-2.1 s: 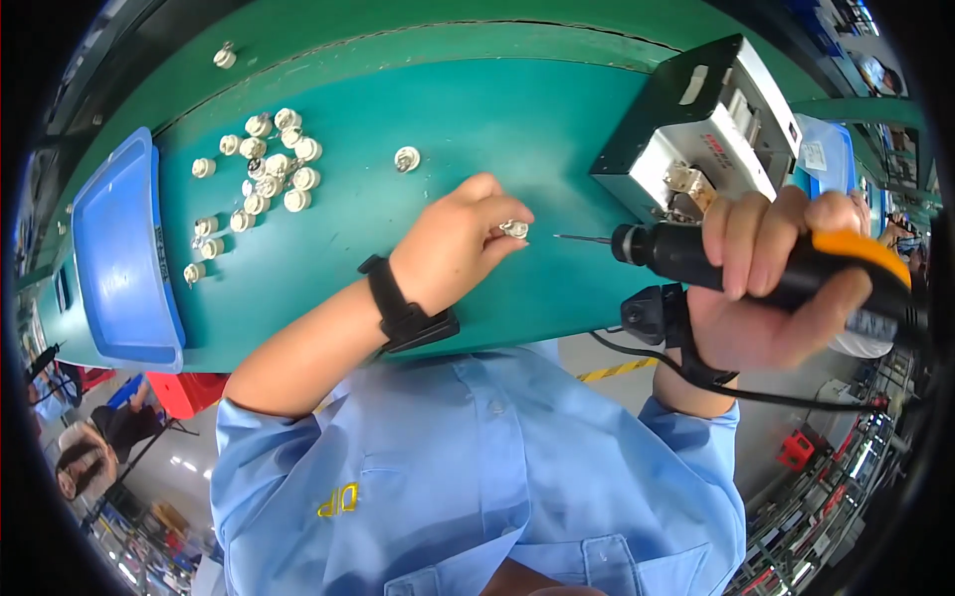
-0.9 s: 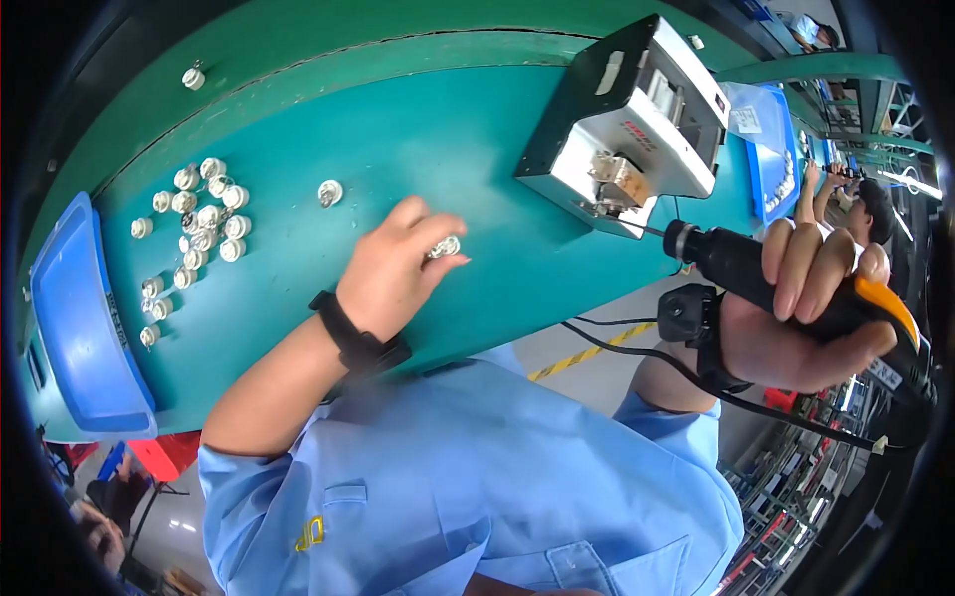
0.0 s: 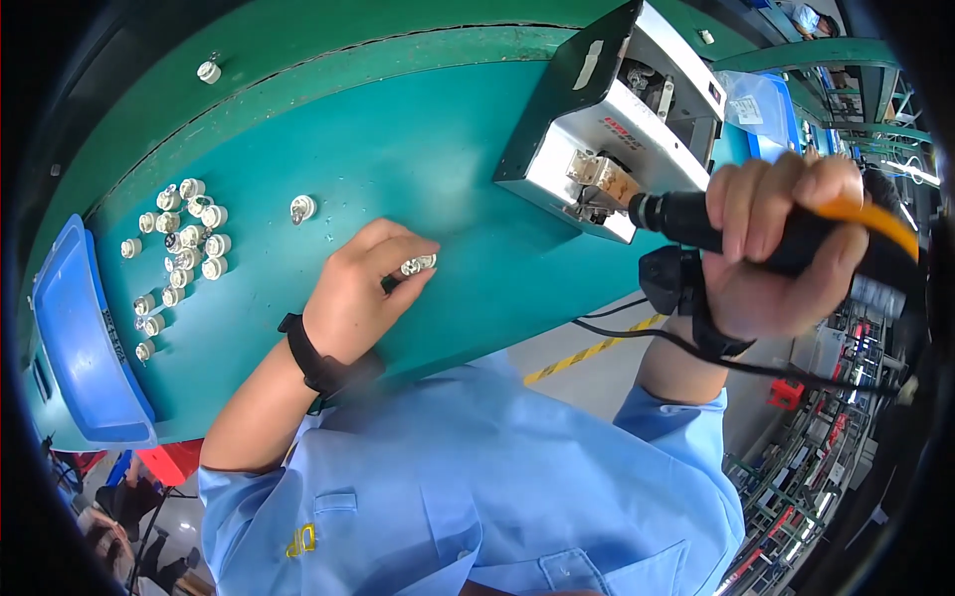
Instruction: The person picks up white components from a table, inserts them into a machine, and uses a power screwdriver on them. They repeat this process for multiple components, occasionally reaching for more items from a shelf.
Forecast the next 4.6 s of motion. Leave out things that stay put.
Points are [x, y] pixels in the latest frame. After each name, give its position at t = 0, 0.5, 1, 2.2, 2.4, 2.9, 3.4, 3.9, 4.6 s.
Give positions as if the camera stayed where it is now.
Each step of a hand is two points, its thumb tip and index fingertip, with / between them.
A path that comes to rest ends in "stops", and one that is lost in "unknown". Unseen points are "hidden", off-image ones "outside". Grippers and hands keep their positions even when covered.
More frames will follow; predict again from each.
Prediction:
black and orange power screwdriver: [776, 238] [648, 290] [561, 295] [778, 413] [773, 392] [752, 355] [723, 388] [707, 382] [578, 336]
left hand: [420, 274]/[432, 249] [433, 267]/[440, 244] [435, 272]/[445, 245] [677, 79]/[683, 57] outside [302, 150]/[297, 124] [433, 281]/[446, 236] [409, 270]/[436, 252] [438, 272]/[425, 247]
right hand: [874, 245]/[813, 160] [798, 348]/[703, 221] [663, 405]/[559, 228] [826, 478]/[831, 419] [810, 442]/[809, 379] [797, 465]/[831, 309] [777, 498]/[829, 317] [769, 503]/[801, 292] [660, 468]/[620, 263]

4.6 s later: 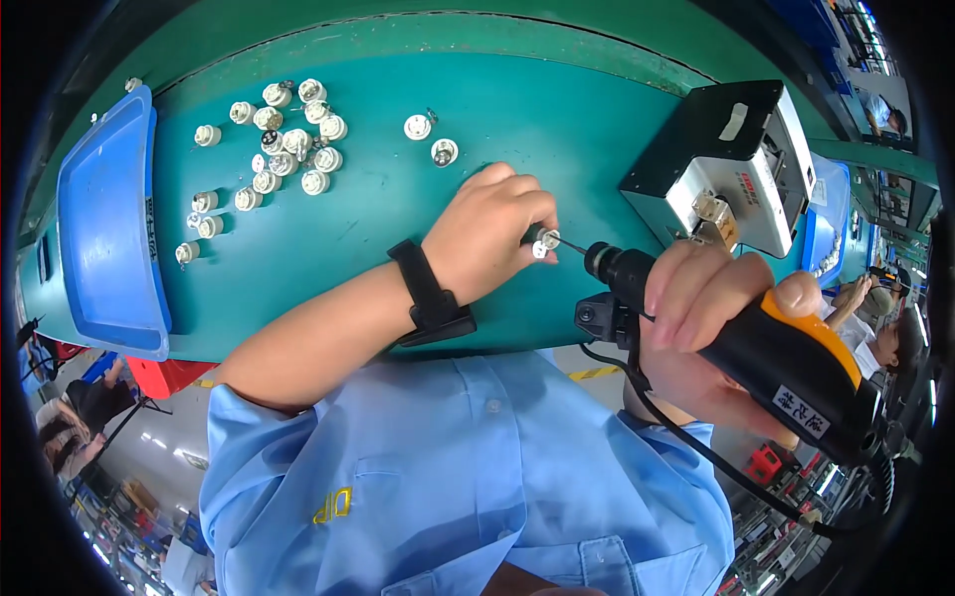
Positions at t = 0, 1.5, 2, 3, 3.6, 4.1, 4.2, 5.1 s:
black and orange power screwdriver: [739, 335] [718, 391] [718, 355] [758, 420] [742, 310] [742, 310] [742, 310] [745, 465]
white ceramic lamp socket: [545, 240] [551, 242] [550, 243] [622, 142] [626, 107] [621, 120] [625, 135] hidden
left hand: [543, 256]/[543, 229] [544, 251]/[554, 232] [538, 253]/[556, 235] [580, 161]/[628, 125] [595, 125]/[624, 79] [576, 119]/[598, 90] [585, 137]/[605, 105] unknown
right hand: [768, 443]/[800, 289] [757, 453]/[790, 402] [758, 475]/[782, 327] [782, 382]/[772, 367] [632, 146]/[663, 111] [628, 141]/[646, 119] [635, 150]/[652, 129] [762, 495]/[750, 498]

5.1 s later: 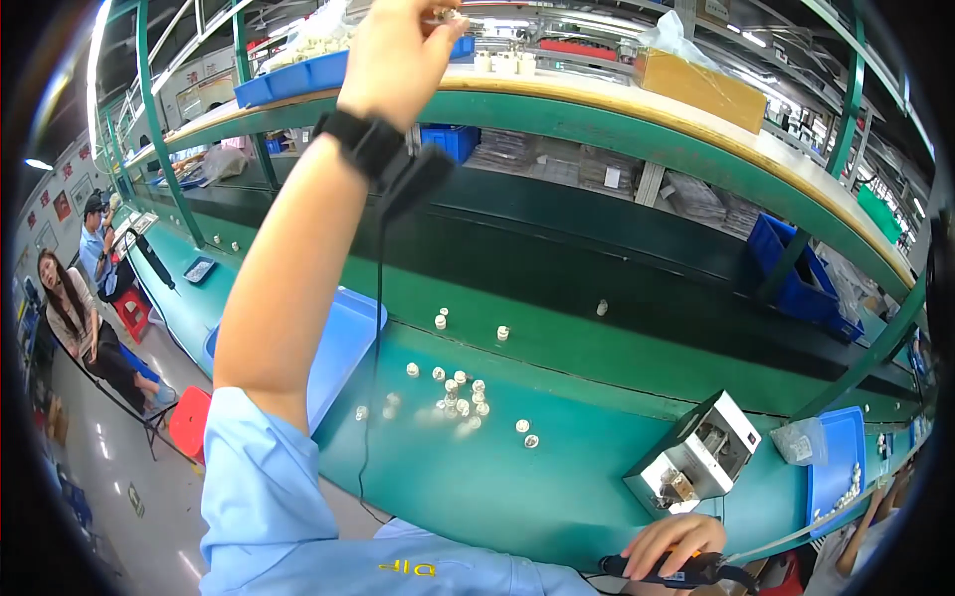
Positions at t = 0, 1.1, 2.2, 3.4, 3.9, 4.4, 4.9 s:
black and orange power screwdriver: [671, 569] [685, 540] [684, 536] [699, 554] [713, 529] [675, 534] [659, 544]
white ceramic lamp socket: [440, 320] hidden [512, 406] [525, 408] stops
white ceramic lamp socket: [601, 308] [601, 308] [601, 308] hidden [680, 331] [571, 414] [552, 433]
left hand: [462, 35]/[447, 14] [517, 318]/[509, 309] [512, 411]/[524, 405] [680, 335]/[684, 325] [684, 356]/[690, 342] [581, 428]/[592, 414] [562, 444]/[578, 429]
right hand: [691, 584]/[664, 565] [657, 552]/[689, 524] [656, 553]/[697, 521] [704, 569]/[722, 522] [719, 555]/[734, 499] [689, 562]/[705, 496] [646, 575]/[690, 507]

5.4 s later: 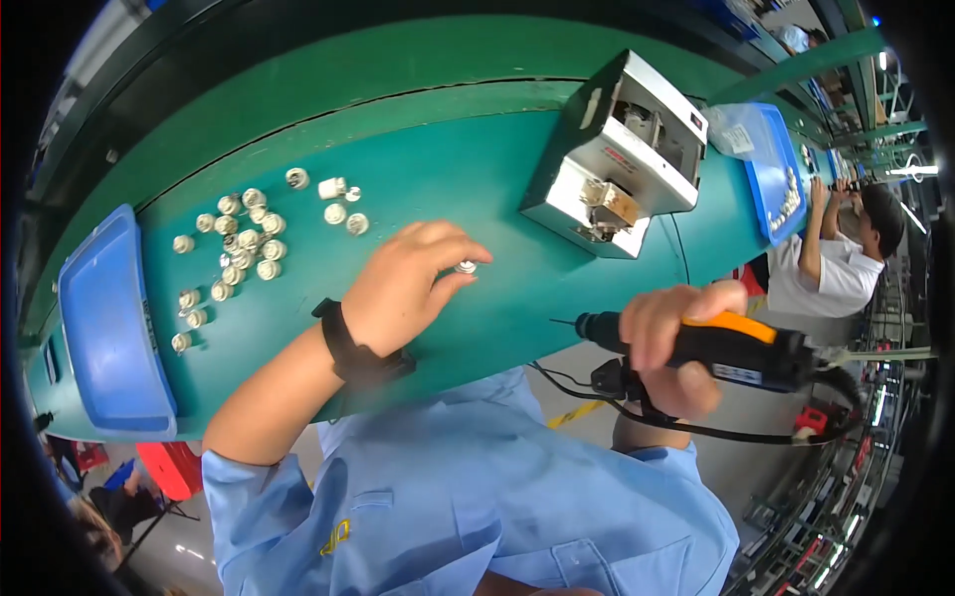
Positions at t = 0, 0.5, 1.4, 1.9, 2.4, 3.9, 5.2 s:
black and orange power screwdriver: [701, 343] [760, 278] [684, 330] [638, 353] [625, 308] [569, 232] [751, 170]
white ceramic lamp socket: [466, 267] [469, 269] [437, 267] [437, 267] [437, 267] [444, 266] [462, 261]
left hand: [465, 281]/[484, 244] [460, 283]/[470, 265] [471, 299]/[476, 278] [458, 313]/[458, 298] [476, 288]/[463, 250] [469, 284]/[469, 265] [465, 283]/[470, 266]
right hand: [702, 371]/[709, 298] [810, 298]/[799, 242] [790, 373]/[781, 294] [746, 451]/[742, 332] [735, 405]/[698, 253] [603, 265]/[573, 179] [787, 129]/[747, 120]

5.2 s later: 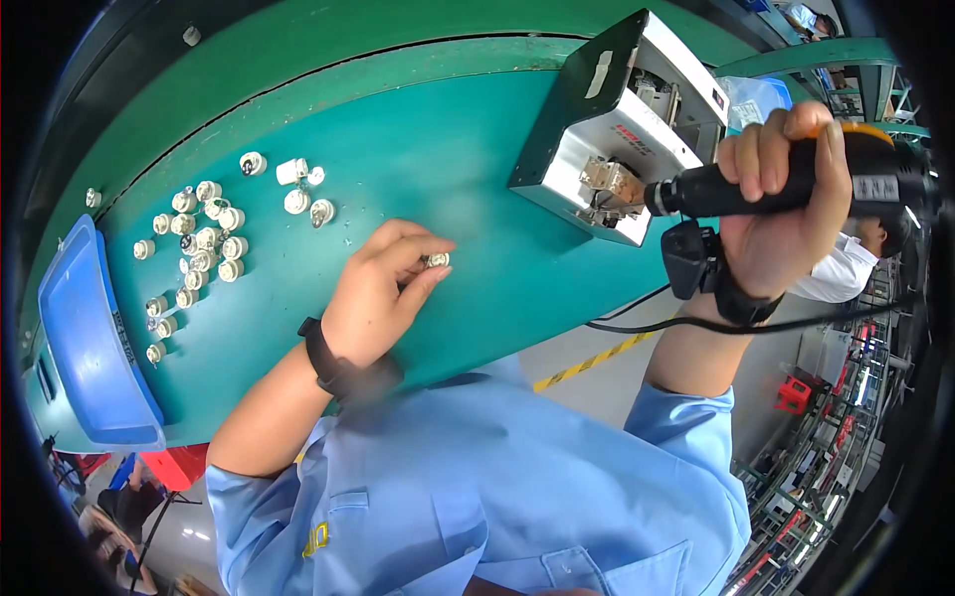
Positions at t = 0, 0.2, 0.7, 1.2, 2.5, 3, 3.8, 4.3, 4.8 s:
black and orange power screwdriver: [791, 179] [787, 177] [722, 214] [589, 324] [754, 315] [755, 338] [744, 362] [756, 344] [743, 326]
white ceramic lamp socket: [437, 259] [434, 260] [422, 267] [407, 277] hidden outside stops
white ceramic lamp socket: [191, 36] [191, 36] hidden hidden hidden [376, 125] [443, 251] [413, 246] [413, 246]
white ceramic lamp socket: [93, 197] [93, 197] [93, 197] [93, 197] [93, 197] [93, 197] [93, 197] [157, 154] [244, 116]
left hand: [443, 271]/[448, 251] [444, 269]/[450, 249] [443, 269]/[451, 247] [446, 269]/[459, 245] outside [409, 149]/[407, 122] [433, 263]/[447, 232] [237, 93]/[243, 51] [273, 126]/[279, 102]
right hand: [838, 141]/[795, 120] [837, 144]/[799, 131] [796, 169]/[740, 124] [655, 393]/[608, 225] [766, 378]/[780, 281] [772, 404]/[777, 288] [763, 404]/[771, 290] [768, 382]/[787, 286] [762, 378]/[765, 277]

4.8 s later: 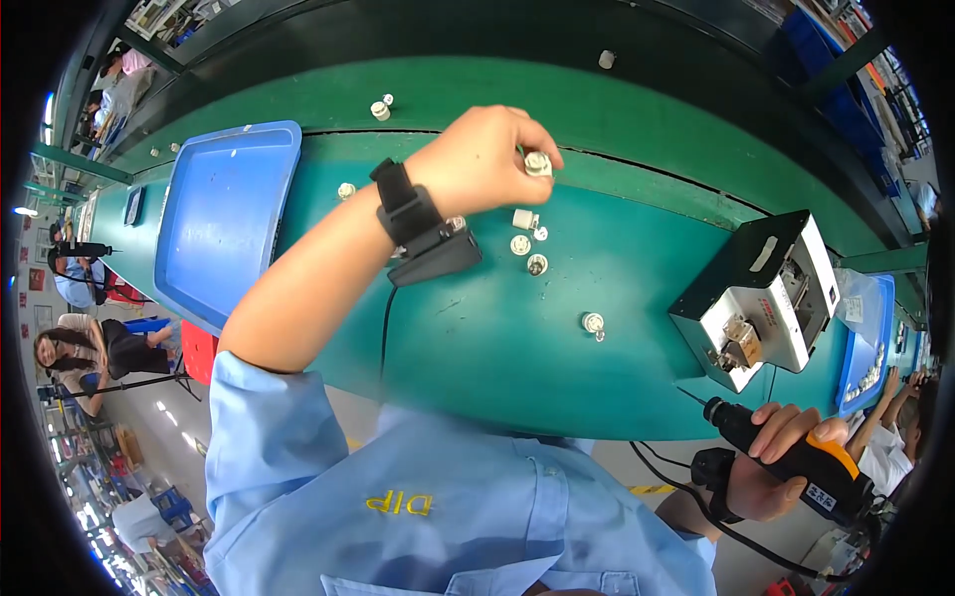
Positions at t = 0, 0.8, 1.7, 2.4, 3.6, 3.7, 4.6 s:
black and orange power screwdriver: [791, 454] [790, 455] [811, 468] [835, 412] [719, 345] [717, 339] [833, 410]
white ceramic lamp socket: [592, 322] [592, 322] [592, 322] [588, 322] [611, 334] stops
white ceramic lamp socket: [537, 164] hidden [567, 224] stops
white ceramic lamp socket: [380, 109] [380, 109] [503, 290] [488, 282] stops
left hand: [541, 180]/[545, 162] [579, 236]/[580, 221] [481, 300]/[490, 278] [601, 341]/[606, 316] [604, 342]/[613, 325] [605, 343]/[614, 326] [594, 338]/[620, 318]
right hand: [791, 490]/[815, 427] [791, 482]/[815, 427] [831, 495]/[854, 435] [873, 415]/[862, 374] [727, 340]/[715, 304] [718, 333]/[711, 301] [876, 423]/[861, 373]

